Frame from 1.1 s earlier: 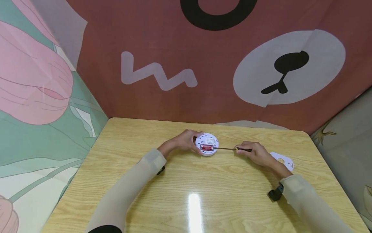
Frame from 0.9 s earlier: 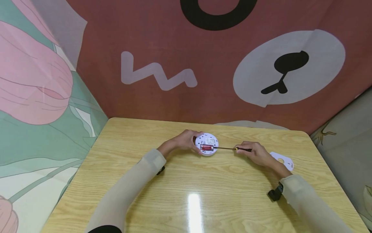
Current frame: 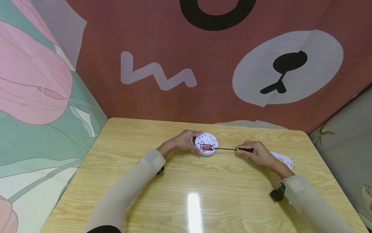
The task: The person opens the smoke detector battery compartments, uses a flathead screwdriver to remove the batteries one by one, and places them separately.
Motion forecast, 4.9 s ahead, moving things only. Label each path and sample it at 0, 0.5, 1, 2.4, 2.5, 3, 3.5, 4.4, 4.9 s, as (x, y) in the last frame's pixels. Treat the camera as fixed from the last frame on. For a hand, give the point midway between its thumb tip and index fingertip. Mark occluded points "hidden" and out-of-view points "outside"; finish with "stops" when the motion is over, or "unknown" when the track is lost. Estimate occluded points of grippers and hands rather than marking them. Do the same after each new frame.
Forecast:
black-handled flathead screwdriver: (237, 149) (241, 147) (243, 144) (249, 144) (249, 144) (249, 144) (246, 143) (241, 141) (240, 140)
right hand: (240, 150) (244, 148) (248, 145) (253, 146) (254, 146) (255, 145) (251, 145) (245, 142) (244, 142)

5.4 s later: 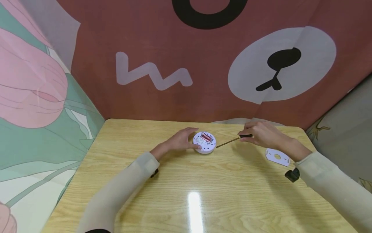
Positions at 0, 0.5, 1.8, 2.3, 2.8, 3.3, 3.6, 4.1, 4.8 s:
black-handled flathead screwdriver: (237, 138) (236, 138) (230, 131) (229, 131) (227, 131) (223, 130) (221, 130) (224, 130) (230, 132)
right hand: (242, 139) (241, 138) (236, 132) (234, 131) (236, 132) (233, 126) (231, 124) (233, 128) (234, 133)

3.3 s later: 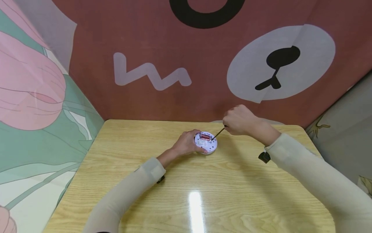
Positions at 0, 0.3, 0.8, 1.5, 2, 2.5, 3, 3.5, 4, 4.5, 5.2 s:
black-handled flathead screwdriver: (223, 129) (220, 130) (223, 129) (229, 132) (230, 136) (231, 139) (231, 139) (231, 140) (231, 140) (232, 140) (234, 136)
right hand: (232, 126) (230, 123) (233, 127) (234, 132) (235, 136) (235, 139) (234, 141) (234, 142) (233, 141) (234, 142) (236, 138)

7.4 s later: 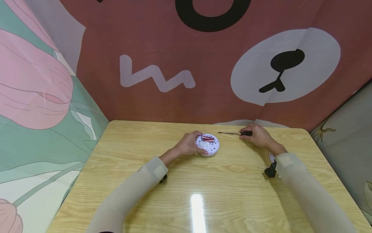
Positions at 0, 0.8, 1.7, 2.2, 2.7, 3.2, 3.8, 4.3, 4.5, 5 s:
red battery: (208, 140) (208, 140) (209, 140) (208, 140) (208, 139) (209, 139) (210, 139) (212, 139) (214, 138) (216, 136)
right hand: (241, 134) (236, 131) (219, 135) (212, 138) (209, 139) (209, 139) (211, 140) (212, 140) (213, 139) (215, 137)

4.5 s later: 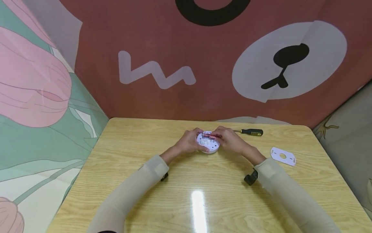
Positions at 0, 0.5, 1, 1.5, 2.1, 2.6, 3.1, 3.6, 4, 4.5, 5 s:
red battery: (214, 136) (217, 134) (219, 134) (226, 137) (235, 138) (246, 138) (257, 139) (268, 136) (273, 135) (277, 136) (275, 138)
right hand: (214, 137) (216, 135) (220, 135) (226, 137) (235, 138) (246, 139) (256, 141) (266, 138) (271, 136) (275, 138) (274, 139)

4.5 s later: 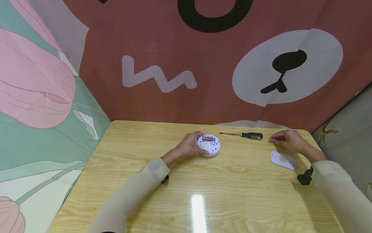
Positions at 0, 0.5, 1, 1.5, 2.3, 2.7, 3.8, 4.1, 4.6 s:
right hand: (274, 141) (274, 142) (274, 142) (274, 141) (269, 134) (259, 133) (238, 135) (234, 136) (226, 136)

